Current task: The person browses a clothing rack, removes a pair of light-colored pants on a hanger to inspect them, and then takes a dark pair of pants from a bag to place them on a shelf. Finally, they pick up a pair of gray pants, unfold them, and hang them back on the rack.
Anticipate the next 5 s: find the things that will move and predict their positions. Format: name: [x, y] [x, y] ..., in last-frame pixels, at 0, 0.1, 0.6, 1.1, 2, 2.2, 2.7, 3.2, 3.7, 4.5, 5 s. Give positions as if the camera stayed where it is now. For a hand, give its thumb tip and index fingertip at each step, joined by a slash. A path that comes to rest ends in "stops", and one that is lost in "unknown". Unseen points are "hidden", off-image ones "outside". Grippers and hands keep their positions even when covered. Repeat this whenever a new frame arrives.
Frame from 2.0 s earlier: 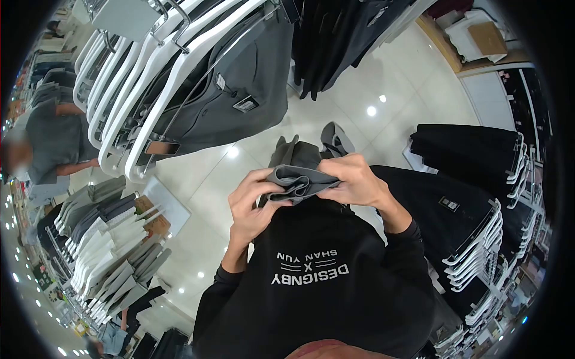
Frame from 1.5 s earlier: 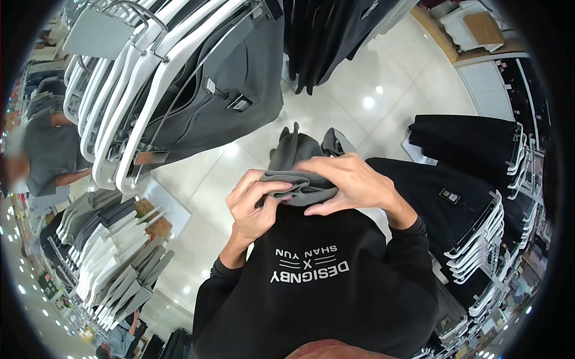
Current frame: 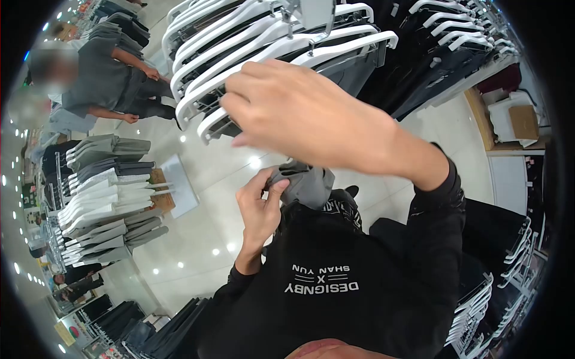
gray pants: [305, 184] [296, 175] [287, 175] [290, 176] [279, 180] [275, 180] [278, 179] [280, 179] [284, 174] [280, 170] [349, 153]
white clip hanger: [310, 58] [310, 59] [333, 73] [337, 64] [309, 74] [309, 76] [316, 75] [322, 79] [325, 77] [306, 87] [293, 78]
left hand: [285, 178]/[280, 170] [276, 173]/[272, 167] [269, 165]/[264, 160] [273, 167]/[266, 161] [243, 175]/[236, 165] [238, 178]/[231, 170] [229, 176]/[224, 169] [223, 174]/[214, 176] [236, 172]/[230, 161] [226, 173]/[217, 152] [254, 155]/[246, 142]
right hand: [250, 139]/[244, 108] [245, 128]/[244, 102] [254, 134]/[239, 98] [273, 146]/[266, 124] [228, 153]/[231, 133] [226, 153]/[231, 132] [230, 155]/[239, 129] [229, 154]/[241, 133] [245, 155]/[244, 132] [315, 145]/[305, 145] [392, 179]/[398, 163]

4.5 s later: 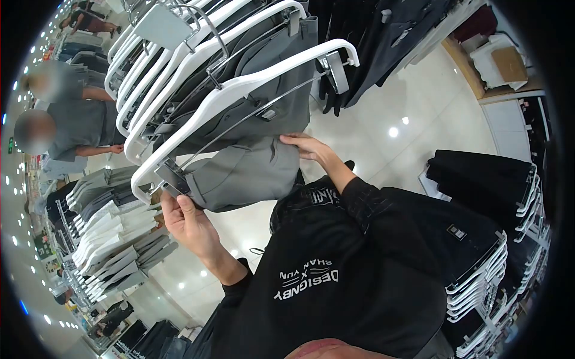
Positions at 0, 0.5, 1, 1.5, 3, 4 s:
gray pants: [244, 172] [304, 141] [341, 134] [364, 120] [368, 120] [346, 113]
white clip hanger: [229, 91] [218, 84] [251, 45] stops
left hand: [178, 194]/[171, 176] [205, 169]/[198, 157] [375, 162]/[360, 140] [385, 157]/[384, 146] [357, 141]/[376, 129] [367, 146]/[367, 136]
right hand: [282, 136]/[275, 137] [366, 155]/[369, 135] [381, 171]/[382, 166] [394, 172]/[389, 165] [401, 152]/[415, 140] [385, 148]/[387, 133]

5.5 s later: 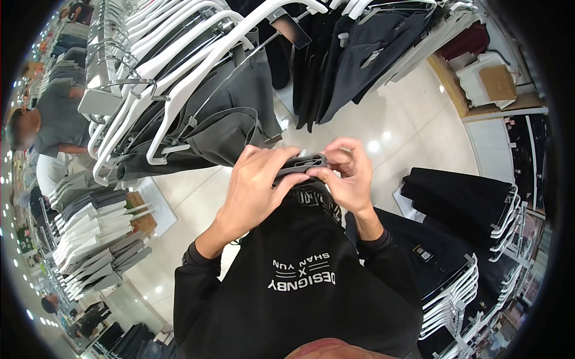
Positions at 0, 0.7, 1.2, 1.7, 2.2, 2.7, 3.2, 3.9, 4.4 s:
gray pants: [250, 139] [271, 134] [275, 131] [242, 140] [231, 158] [228, 151] [217, 156] stops
white clip hanger: [178, 97] [182, 96] [197, 80] [182, 94] [174, 114] [177, 110] [169, 116] stops
left hand: [301, 171]/[297, 151] [226, 154]/[211, 154] [215, 145]/[213, 143] [177, 176]/[173, 171] [167, 184]/[155, 172] [166, 173]/[168, 176] [152, 177]/[155, 178] [145, 185]/[149, 183] [140, 186]/[142, 181]
right hand: [314, 167]/[321, 145] [374, 135]/[380, 121] [376, 116]/[380, 99] [338, 80]/[337, 66] [294, 48]/[284, 30] [257, 30]/[252, 34] [261, 36]/[263, 50] [268, 38]/[270, 50] [272, 41]/[271, 51]

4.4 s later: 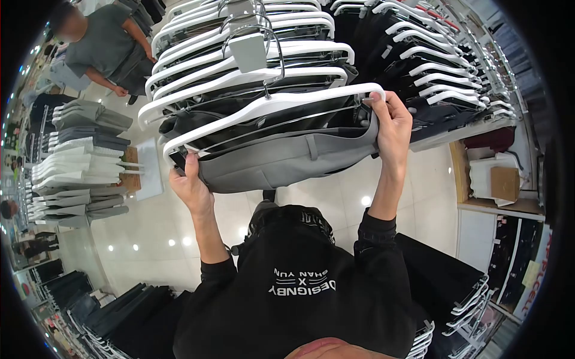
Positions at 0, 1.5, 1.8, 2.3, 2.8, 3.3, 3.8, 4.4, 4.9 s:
gray pants: [287, 160] [333, 145] [287, 144] [351, 172] [304, 157] [346, 181] [305, 171] [301, 173] [300, 168]
white clip hanger: [268, 105] [269, 93] [279, 89] [296, 100] [283, 99] [280, 116] [281, 122] [287, 119] [286, 118]
left hand: [187, 152]/[188, 146] [331, 169]/[326, 139] [392, 119]/[375, 93] [402, 110]/[391, 78] [396, 123]/[379, 108] [397, 133]/[374, 125] [398, 135]/[383, 128] [396, 134]/[376, 133] [398, 127]/[376, 127]
right hand: [374, 93]/[366, 99] [388, 94]/[381, 89] [394, 104]/[394, 94] [423, 129]/[434, 104] [396, 122]/[403, 106] [394, 152]/[406, 129] [399, 159]/[412, 148] [398, 152]/[410, 148] [407, 141]/[416, 133]

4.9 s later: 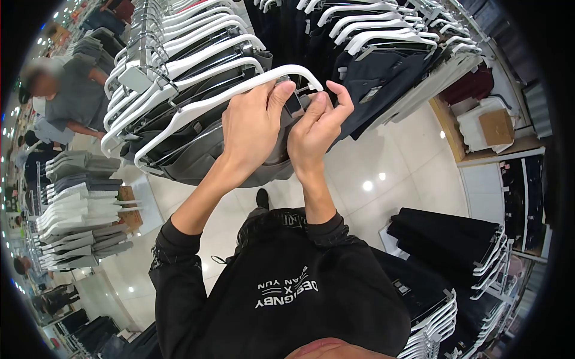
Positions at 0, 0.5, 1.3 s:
right hand: [318, 94]/[329, 83] [323, 90]/[338, 80] [333, 85]/[338, 76]

